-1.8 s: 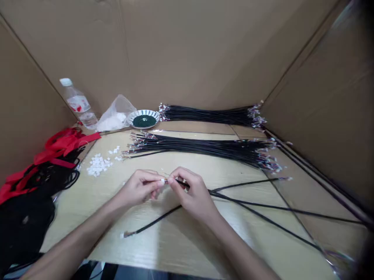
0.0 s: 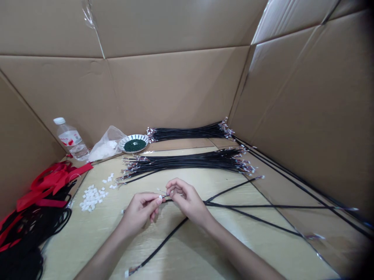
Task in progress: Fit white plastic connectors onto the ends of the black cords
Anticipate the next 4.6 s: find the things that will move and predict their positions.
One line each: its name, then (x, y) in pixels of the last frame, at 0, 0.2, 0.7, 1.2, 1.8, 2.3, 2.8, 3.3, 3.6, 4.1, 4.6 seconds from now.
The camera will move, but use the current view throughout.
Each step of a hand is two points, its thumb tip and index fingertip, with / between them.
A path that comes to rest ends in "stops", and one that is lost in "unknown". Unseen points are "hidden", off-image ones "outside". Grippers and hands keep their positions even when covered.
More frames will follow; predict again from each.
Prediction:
black cord: (245, 206) (247, 206) (248, 205) (246, 204) (248, 204) (249, 205) (249, 204) (249, 204) (247, 205) (225, 202) (213, 208)
white plastic connector: (160, 198) (160, 198) (161, 199) (160, 200) (162, 204) (163, 205) (164, 204) (164, 203) (158, 196) (135, 186) (120, 215)
left hand: (166, 197)/(164, 209) (165, 198)/(162, 211) (166, 200)/(159, 217) (164, 201)/(157, 217) (166, 205)/(161, 221) (166, 205)/(159, 221) (166, 205)/(160, 221) (167, 205)/(161, 220) (164, 197)/(159, 209) (133, 186)/(135, 193) (127, 181)/(126, 191)
right hand: (169, 193)/(166, 189) (172, 194)/(166, 194) (164, 196)/(165, 199) (164, 197)/(168, 204) (165, 203)/(169, 208) (167, 204)/(168, 209) (165, 204)/(168, 208) (165, 203)/(168, 207) (170, 199)/(167, 198) (171, 194)/(168, 196) (167, 227)/(165, 231)

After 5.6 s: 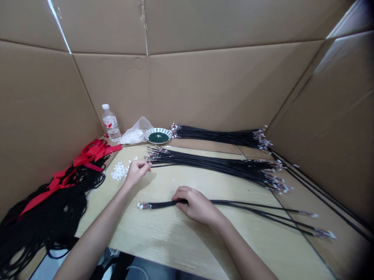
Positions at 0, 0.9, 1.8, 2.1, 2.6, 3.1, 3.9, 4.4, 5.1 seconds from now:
black cord: (225, 204) (222, 203) (223, 203) (222, 201) (214, 190) (222, 162) (218, 137) (217, 129) hidden
black cord: (225, 204) (223, 203) (224, 203) (222, 200) (213, 191) (219, 165) (218, 141) (217, 132) hidden
black cord: (223, 201) (221, 200) (221, 199) (218, 196) (213, 188) (221, 162) (218, 138) (217, 129) hidden
white plastic connector: (138, 205) (140, 205) (142, 202) (143, 199) (143, 189) hidden hidden hidden hidden
left hand: (152, 164)/(150, 173) (132, 152)/(138, 160) (135, 154)/(141, 161) (137, 155)/(142, 161) (140, 154)/(143, 162) (144, 156)/(146, 165) (153, 165)/(150, 173) (150, 167)/(149, 173) (152, 163)/(152, 172)
right hand: (180, 204)/(172, 204) (190, 202)/(181, 190) (209, 205)/(202, 203) (205, 202)/(201, 198) (200, 190)/(202, 191) (210, 160)/(213, 163) unknown

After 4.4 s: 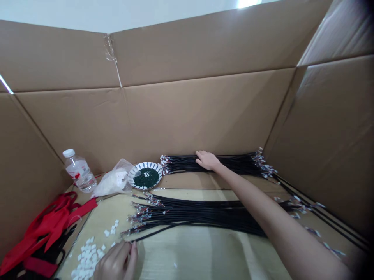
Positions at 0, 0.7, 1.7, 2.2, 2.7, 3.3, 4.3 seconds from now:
black cord: hidden hidden hidden hidden (226, 247) (217, 261) (229, 262)
left hand: (134, 247)/(132, 256) (136, 244)/(136, 260) (130, 249)/(130, 264) (117, 244)/(120, 242) unknown
right hand: (196, 161)/(196, 156) (173, 194)/(171, 188) (185, 224)/(187, 218) (194, 230)/(191, 230) (203, 235)/(196, 226) (192, 254)/(182, 247) (193, 258)/(191, 251)

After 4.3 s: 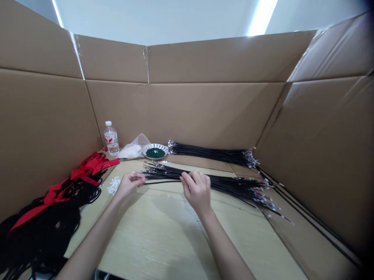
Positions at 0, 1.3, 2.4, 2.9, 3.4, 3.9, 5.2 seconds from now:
black cord: (202, 182) (199, 180) (197, 180) (197, 181) (196, 181) (197, 189) (199, 191)
left hand: (147, 179)/(145, 179) (140, 182)/(142, 184) (139, 180)/(142, 181) (140, 179)/(143, 181) (144, 179)/(142, 184) (156, 191)/(153, 197) (158, 192)/(157, 196)
right hand: (183, 176)/(182, 175) (193, 175)/(193, 181) (193, 173)/(196, 184) (193, 173)/(197, 185) (191, 174)/(197, 186) (160, 191)/(160, 196) (159, 197)/(159, 201)

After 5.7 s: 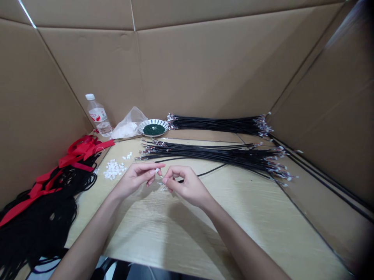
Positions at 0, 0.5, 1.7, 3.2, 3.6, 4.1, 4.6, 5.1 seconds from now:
white plastic connector: hidden (156, 167) (161, 173) (163, 176) (162, 178) (164, 170) (167, 166) (167, 167)
left hand: (157, 172)/(164, 166) (156, 168)/(156, 166) (162, 174)/(162, 168) (164, 178)/(167, 173) (164, 180)/(167, 176) (160, 173)/(164, 163) (165, 182)/(164, 173) (166, 176)/(164, 180)
right hand: (162, 180)/(167, 185) (163, 178)/(166, 184) (166, 179)/(167, 185) (165, 182)/(166, 187) (163, 182)/(167, 187) (164, 173)/(166, 180) (172, 173)/(169, 174) (173, 175)/(169, 173)

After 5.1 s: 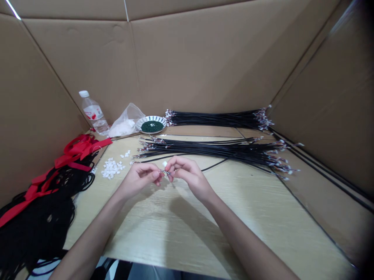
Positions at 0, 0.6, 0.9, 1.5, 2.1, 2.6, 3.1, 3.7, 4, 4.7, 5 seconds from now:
white plastic connector: (165, 164) (167, 162) (165, 162) (155, 180) (155, 177) (155, 175) stops
left hand: (164, 174)/(163, 178) (164, 173)/(159, 182) (162, 173)/(159, 181) (160, 171)/(158, 180) (159, 169)/(156, 179) (159, 170)/(156, 173) (158, 167)/(154, 173) (158, 167)/(156, 172) (159, 167)/(158, 174) (159, 167)/(155, 171) (158, 166)/(154, 169)
right hand: (171, 172)/(168, 171) (174, 167)/(169, 169) (170, 167)/(167, 169) (159, 177)/(160, 177) (161, 175)/(161, 179) (160, 173)/(162, 177) (160, 172)/(160, 177) (160, 174)/(159, 179) (159, 172)/(160, 178) (160, 176)/(159, 176) (161, 170)/(161, 175)

